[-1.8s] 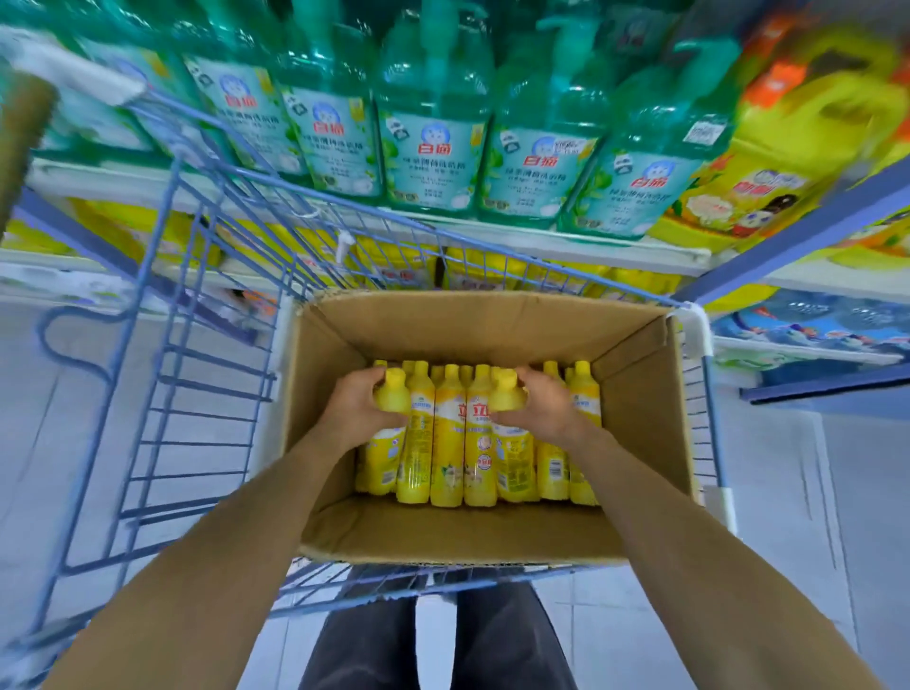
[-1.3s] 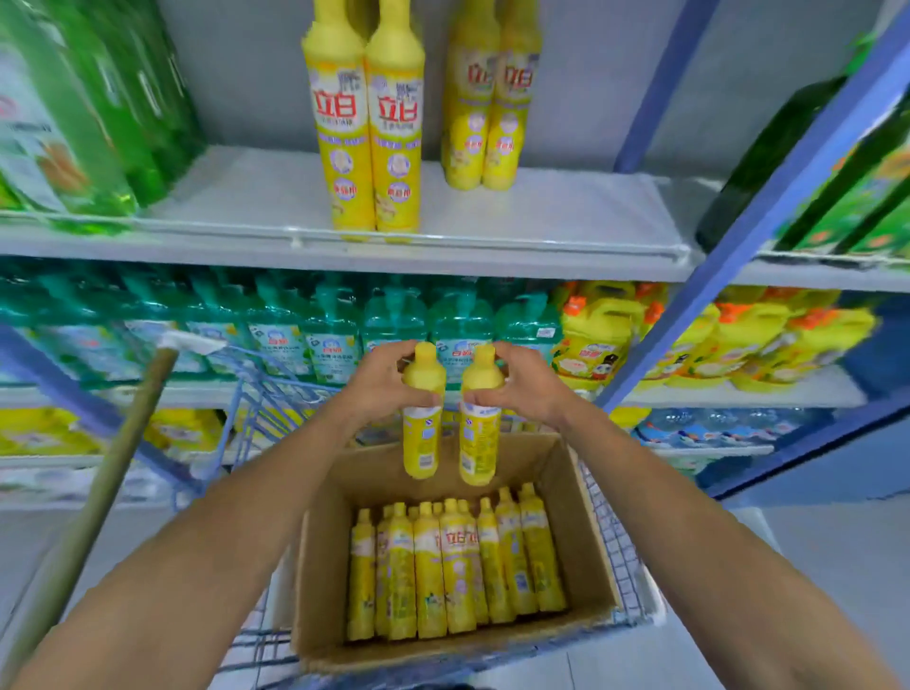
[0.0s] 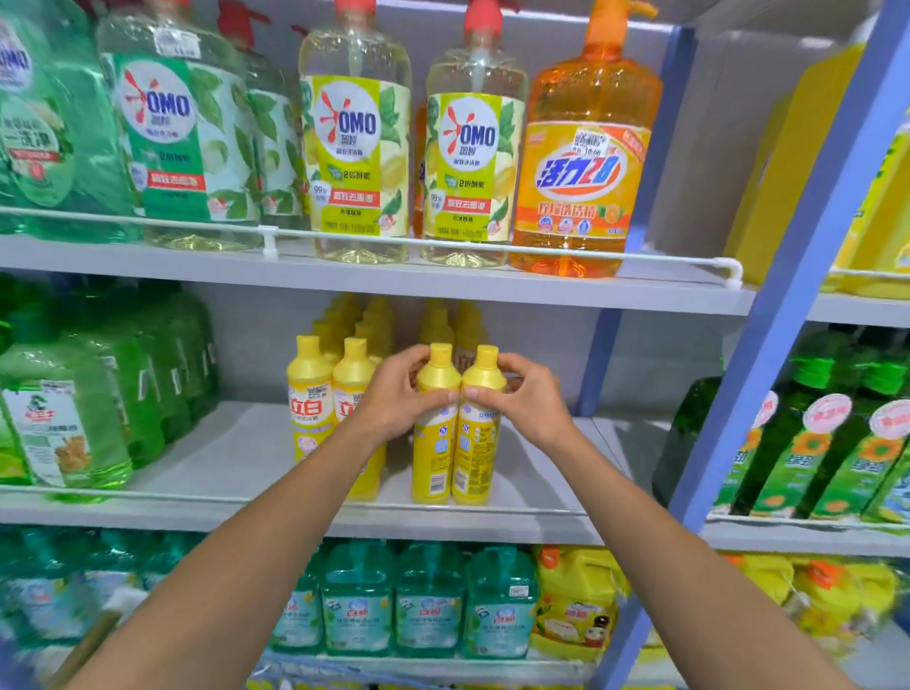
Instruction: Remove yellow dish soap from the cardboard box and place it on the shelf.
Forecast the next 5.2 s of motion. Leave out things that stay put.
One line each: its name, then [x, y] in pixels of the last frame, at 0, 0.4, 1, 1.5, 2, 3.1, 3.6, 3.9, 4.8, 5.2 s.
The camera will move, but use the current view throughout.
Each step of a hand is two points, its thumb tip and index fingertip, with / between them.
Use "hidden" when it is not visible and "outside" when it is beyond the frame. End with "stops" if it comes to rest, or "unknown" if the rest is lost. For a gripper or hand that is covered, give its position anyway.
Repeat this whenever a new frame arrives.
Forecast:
yellow dish soap bottle: [435, 424] [435, 424] [438, 422] [438, 421] [435, 420] [432, 391] stops
yellow dish soap bottle: [478, 425] [478, 424] [480, 422] [478, 421] [477, 420] [472, 393] stops
left hand: [458, 398]/[446, 363] [446, 433]/[438, 393] [461, 434]/[439, 398] [452, 440]/[431, 408] [450, 449]/[426, 411] [452, 435]/[425, 409] [449, 427]/[423, 408] [448, 425]/[422, 406] [456, 442]/[432, 421] [450, 536]/[421, 489]
right hand: [466, 393]/[482, 363] [467, 416]/[496, 387] [473, 431]/[495, 399] [473, 431]/[491, 404] [458, 445]/[486, 412] [452, 434]/[476, 417] [456, 425]/[475, 410] [456, 420]/[474, 409] [458, 426]/[483, 415] [464, 512]/[492, 465]

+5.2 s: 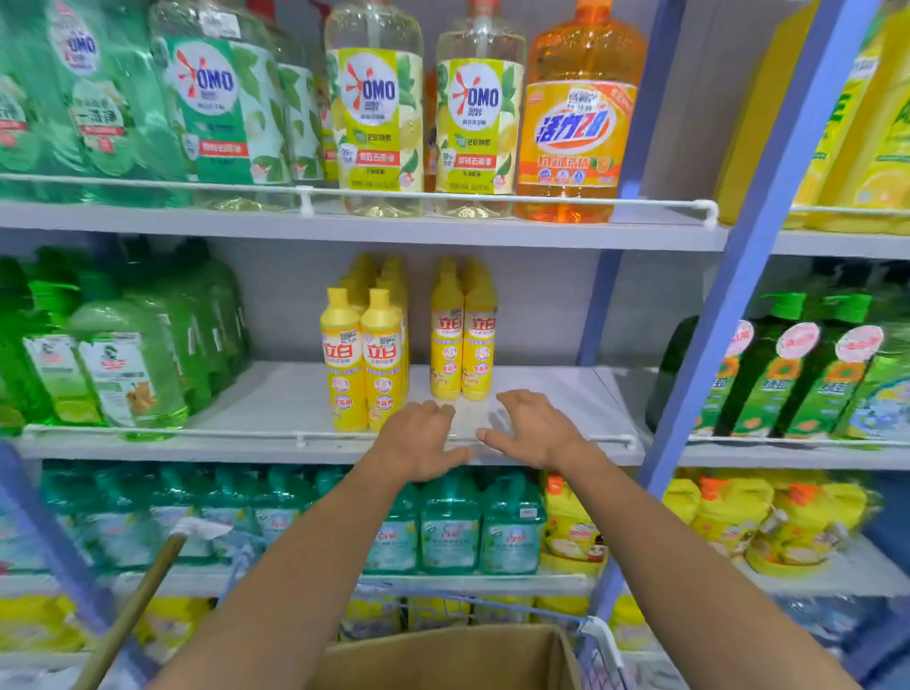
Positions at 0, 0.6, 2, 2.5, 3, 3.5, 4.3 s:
yellow dish soap bottle: hidden outside outside outside [395, 535] [456, 353] [452, 348]
yellow dish soap bottle: hidden outside outside outside [442, 541] [500, 361] [488, 347]
left hand: [469, 455]/[441, 422] [401, 677]/[378, 613] outside outside/[394, 647] [427, 494]/[420, 448] [469, 331]/[457, 306] [471, 343]/[452, 309]
right hand: [480, 436]/[502, 400] [441, 646]/[469, 577] outside outside/[437, 664] [443, 490]/[467, 458] [477, 323]/[492, 306] [470, 333]/[486, 314]

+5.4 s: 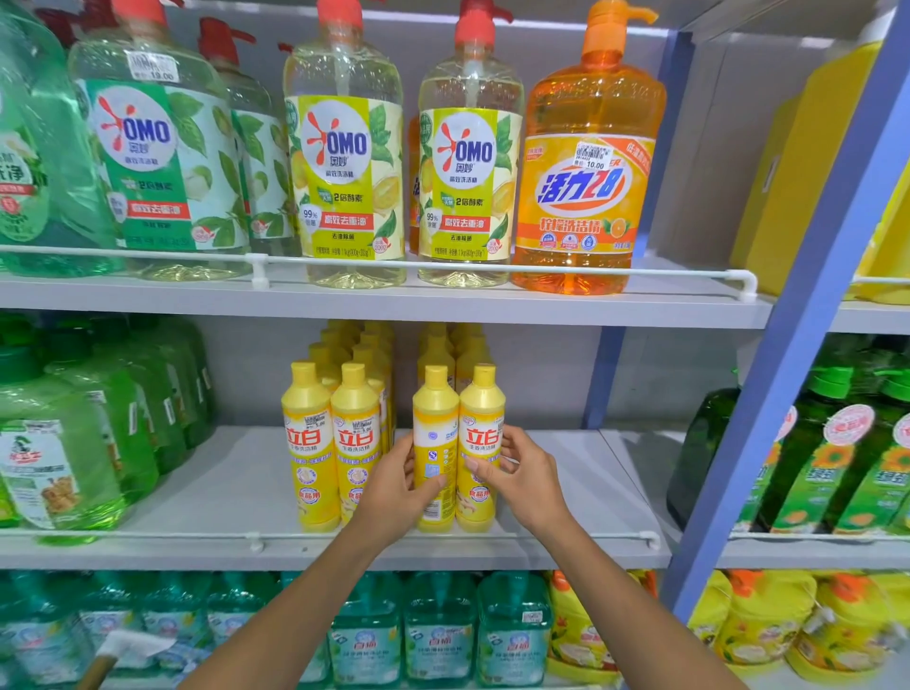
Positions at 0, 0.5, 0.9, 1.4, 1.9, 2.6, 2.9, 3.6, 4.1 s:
yellow dish soap bottle: [435, 448] [435, 450] [436, 450] [433, 448] [436, 444] [438, 429] [439, 421] [443, 421] [446, 427]
yellow dish soap bottle: [479, 448] [480, 448] [481, 448] [479, 448] [479, 444] [479, 430] [477, 423] [480, 422] [484, 427]
left hand: [448, 481]/[433, 440] [456, 489]/[438, 448] [459, 495]/[437, 453] [462, 491]/[427, 453] [452, 498]/[428, 466] [451, 482]/[429, 457] [453, 472]/[429, 450] [450, 465]/[426, 442] [453, 497]/[430, 467]
right hand: [469, 463]/[487, 431] [469, 461]/[487, 431] [470, 464]/[488, 433] [473, 470]/[490, 437] [463, 495]/[486, 461] [463, 483]/[480, 457] [461, 472]/[480, 448] [464, 470]/[481, 449] [470, 478]/[489, 465]

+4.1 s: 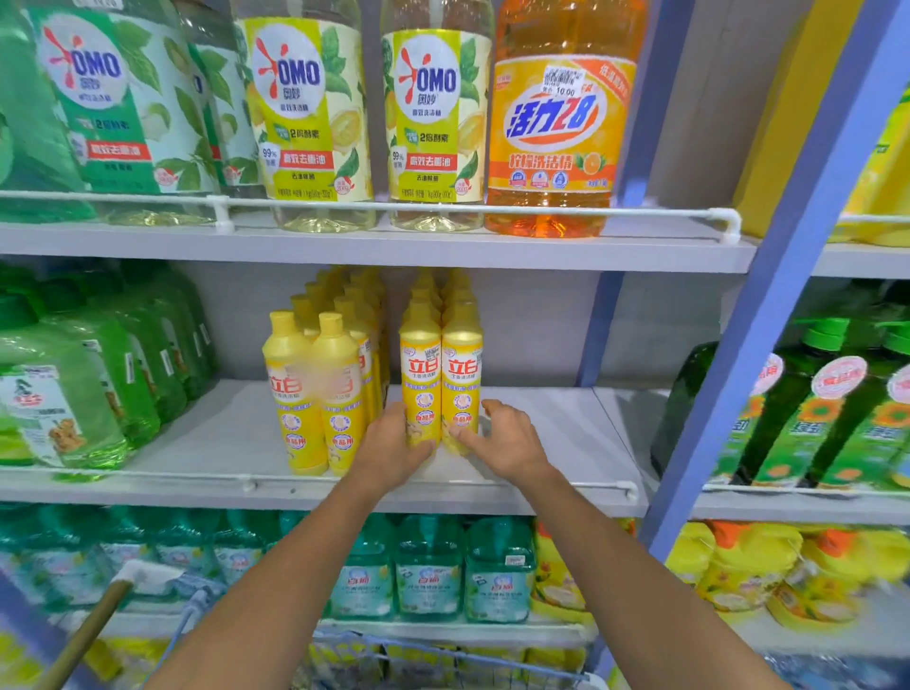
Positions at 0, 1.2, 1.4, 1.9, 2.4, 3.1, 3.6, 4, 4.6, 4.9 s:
yellow dish soap bottle: [421, 376] [349, 574] [349, 574] [349, 574] [349, 574] [349, 574] [349, 574] [349, 574] hidden hidden
yellow dish soap bottle: [461, 377] [380, 586] [380, 586] [380, 586] [380, 586] [380, 586] [380, 586] [380, 586] hidden hidden
yellow dish soap bottle: hidden outside outside outside outside outside [328, 686] [322, 577] [385, 399] [404, 407]
yellow dish soap bottle: hidden outside outside outside outside outside [443, 664] [422, 531] [458, 389] [463, 400]
left hand: [435, 446]/[415, 417] outside outside outside outside outside [356, 675]/[351, 606] [358, 554]/[358, 482] [421, 383]/[395, 317] [437, 387]/[411, 332]
right hand: [451, 428]/[473, 417] outside outside outside outside outside [394, 669]/[422, 621] [376, 532]/[403, 477] [428, 369]/[457, 320] [434, 379]/[461, 341]

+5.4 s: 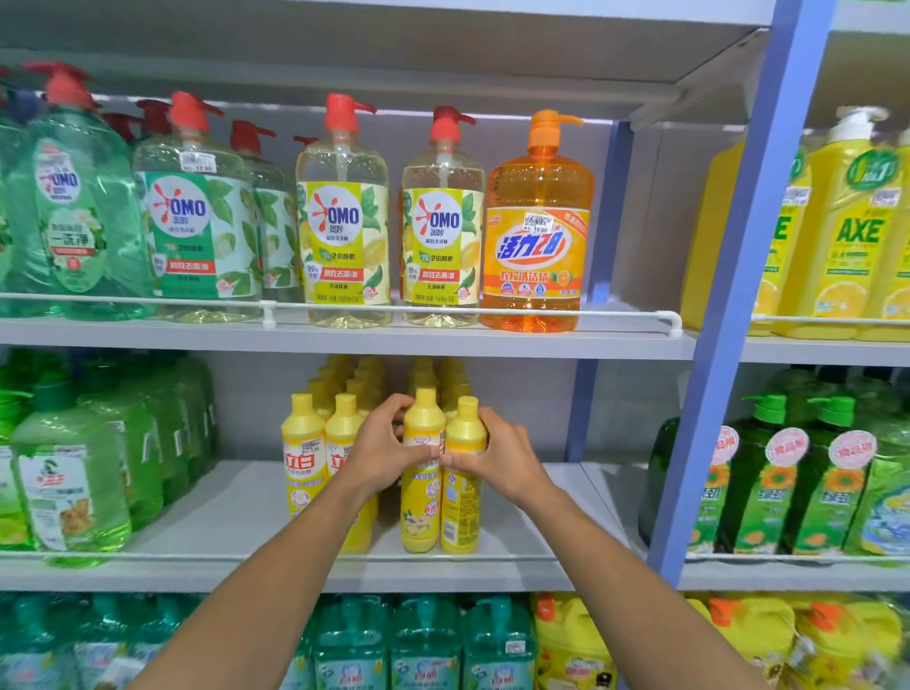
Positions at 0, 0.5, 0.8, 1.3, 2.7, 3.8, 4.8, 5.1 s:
left hand: [443, 456]/[425, 412] [440, 473]/[415, 440] [436, 473]/[415, 444] [430, 472]/[415, 443] [434, 503]/[414, 467] [434, 507]/[412, 475] outside outside
right hand: [437, 458]/[463, 426] [449, 457]/[473, 423] [465, 460]/[483, 423] [454, 457]/[470, 430] [452, 499]/[468, 468] [454, 509]/[471, 480] outside outside

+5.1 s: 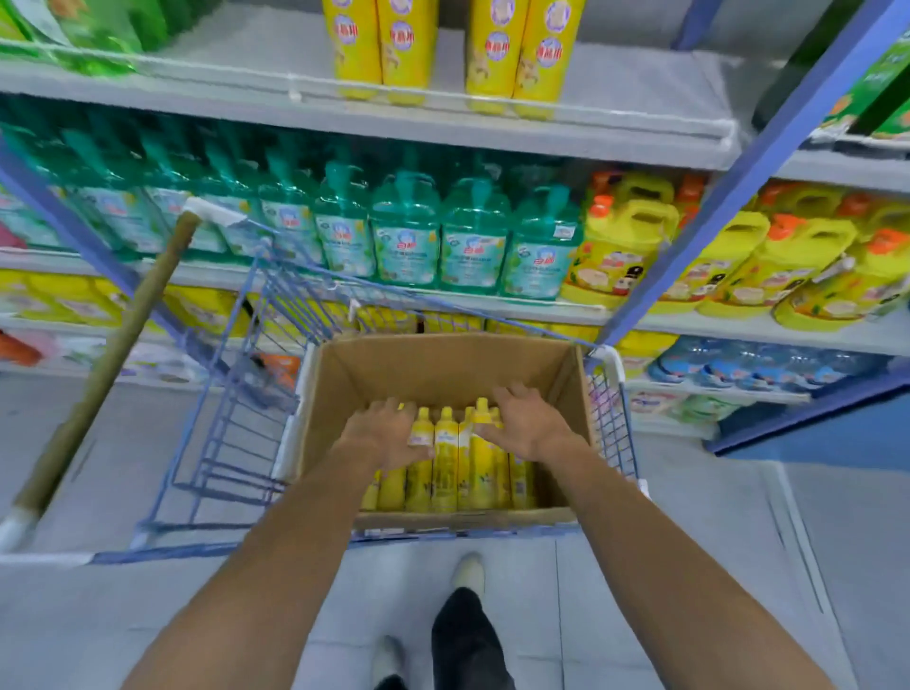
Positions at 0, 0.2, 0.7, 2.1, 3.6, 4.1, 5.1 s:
yellow dish soap bottle: [419, 464] [419, 464] [419, 464] [422, 467] outside outside outside
yellow dish soap bottle: [482, 455] [482, 455] [482, 455] [480, 466] outside outside outside
left hand: [434, 448]/[410, 406] [441, 437]/[418, 400] [417, 437]/[395, 418] [437, 440]/[425, 424] outside outside [672, 24]/outside
right hand: [478, 423]/[499, 386] [484, 416]/[502, 387] [479, 429]/[496, 412] [465, 435]/[482, 418] outside outside [668, 58]/[717, 19]

